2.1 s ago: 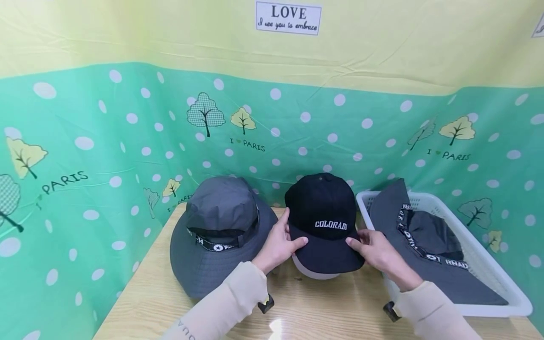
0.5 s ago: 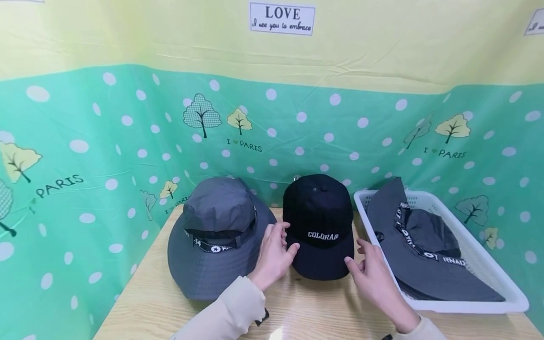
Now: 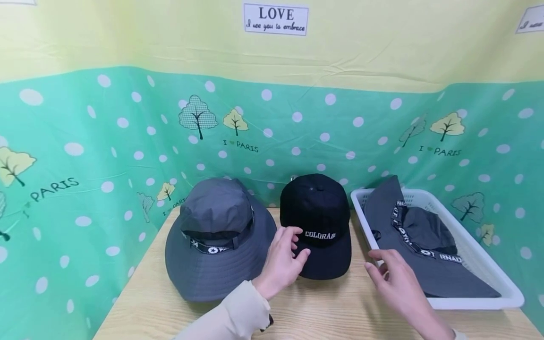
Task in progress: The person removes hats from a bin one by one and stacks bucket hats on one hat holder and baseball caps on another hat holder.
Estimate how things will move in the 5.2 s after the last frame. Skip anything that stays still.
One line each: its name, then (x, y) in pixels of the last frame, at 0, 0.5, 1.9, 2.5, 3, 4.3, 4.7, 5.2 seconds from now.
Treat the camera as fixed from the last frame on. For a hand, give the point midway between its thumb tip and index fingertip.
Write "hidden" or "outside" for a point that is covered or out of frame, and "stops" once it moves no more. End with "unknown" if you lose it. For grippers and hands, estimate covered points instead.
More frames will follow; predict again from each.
gray bucket hat with lettered band: (420, 242) (420, 242) (418, 237) (418, 237) (419, 236) (425, 231) (417, 235) (410, 240)
left hand: (303, 243) (327, 255) (378, 267) (385, 272) (385, 273) (384, 274) (383, 273) (390, 243)
right hand: (367, 262) (392, 256) (389, 268) (388, 269) (388, 255) (426, 229) (424, 233) (417, 248)

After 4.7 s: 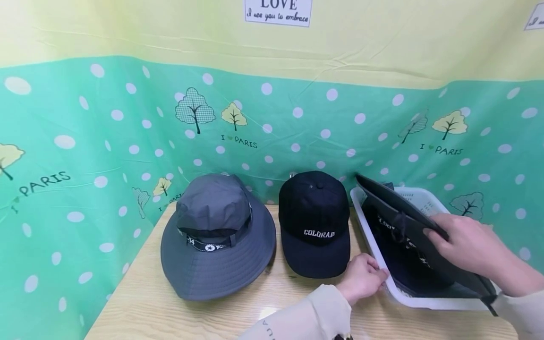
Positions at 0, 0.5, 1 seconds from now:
gray bucket hat with lettered band: (418, 235) (411, 241) (406, 242)
left hand: (383, 273) (390, 242) (387, 244)
right hand: (425, 234) (417, 249) (406, 248)

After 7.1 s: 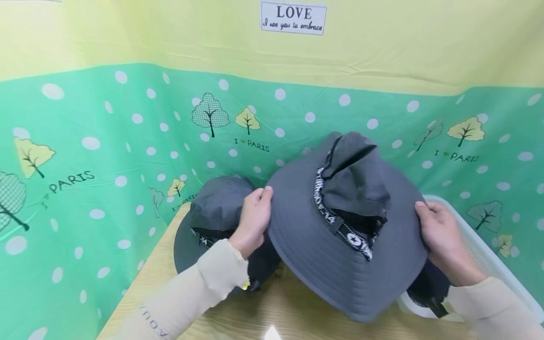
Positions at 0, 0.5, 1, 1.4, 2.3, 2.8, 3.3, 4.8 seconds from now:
gray bucket hat with lettered band: (349, 214) (294, 216) (253, 219) (234, 219) (224, 221) (224, 229) (221, 225) (227, 236)
left hand: (265, 196) (214, 198) (179, 204) (167, 207) (170, 214) (171, 221) (164, 214) (181, 233)
right hand: (417, 206) (365, 199) (327, 199) (300, 198) (273, 226) (270, 232) (274, 231) (274, 240)

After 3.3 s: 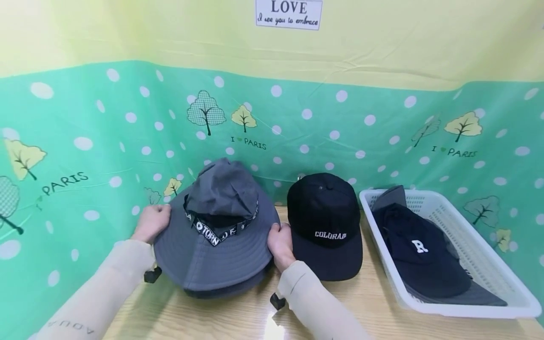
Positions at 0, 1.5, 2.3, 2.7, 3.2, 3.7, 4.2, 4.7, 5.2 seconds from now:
gray bucket hat with lettered band: (218, 224) (224, 235) stops
left hand: (160, 214) (178, 233) (169, 227) (179, 232) (195, 238) (226, 244) (271, 250) (333, 266) (375, 284)
right hand: (271, 229) (272, 239) (270, 266) (277, 279) (312, 287) (356, 270) (394, 248) (403, 224) (399, 227)

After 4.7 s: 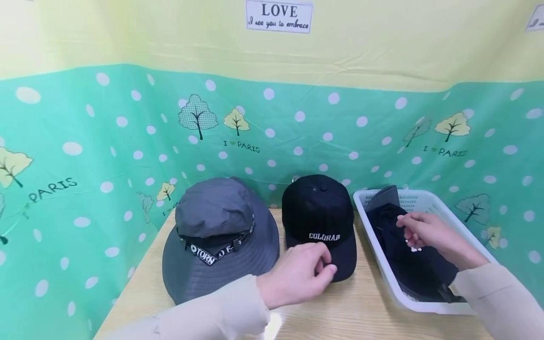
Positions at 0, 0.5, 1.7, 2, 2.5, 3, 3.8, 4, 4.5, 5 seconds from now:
navy baseball cap with white R: (411, 247) (411, 247) (410, 247) (410, 245) (413, 241) (420, 234) (410, 226) (407, 228) (398, 237) (399, 241)
left hand: (329, 269) (371, 285) (394, 285) (395, 284) (394, 284) (395, 284) (389, 279) (396, 269) (399, 265) (389, 262)
right hand: (398, 225) (394, 227) (387, 239) (393, 235) (421, 226) (439, 220) (434, 213) (429, 217) (413, 227) (433, 227)

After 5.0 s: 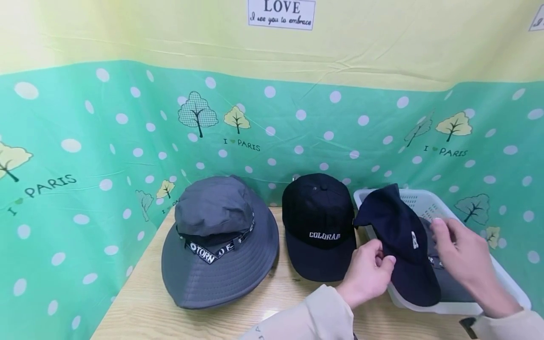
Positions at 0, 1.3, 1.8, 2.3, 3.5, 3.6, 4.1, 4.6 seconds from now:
navy baseball cap with white R: (400, 241) (397, 204) (352, 174) (328, 184) (321, 220) (321, 224) (320, 229) (319, 230)
left hand: (390, 261) (359, 214) (315, 171) (291, 176) (287, 226) (286, 228) (287, 242) (288, 247)
right hand: (434, 228) (436, 217) (386, 186) (355, 192) (350, 236) (351, 238) (349, 242) (347, 243)

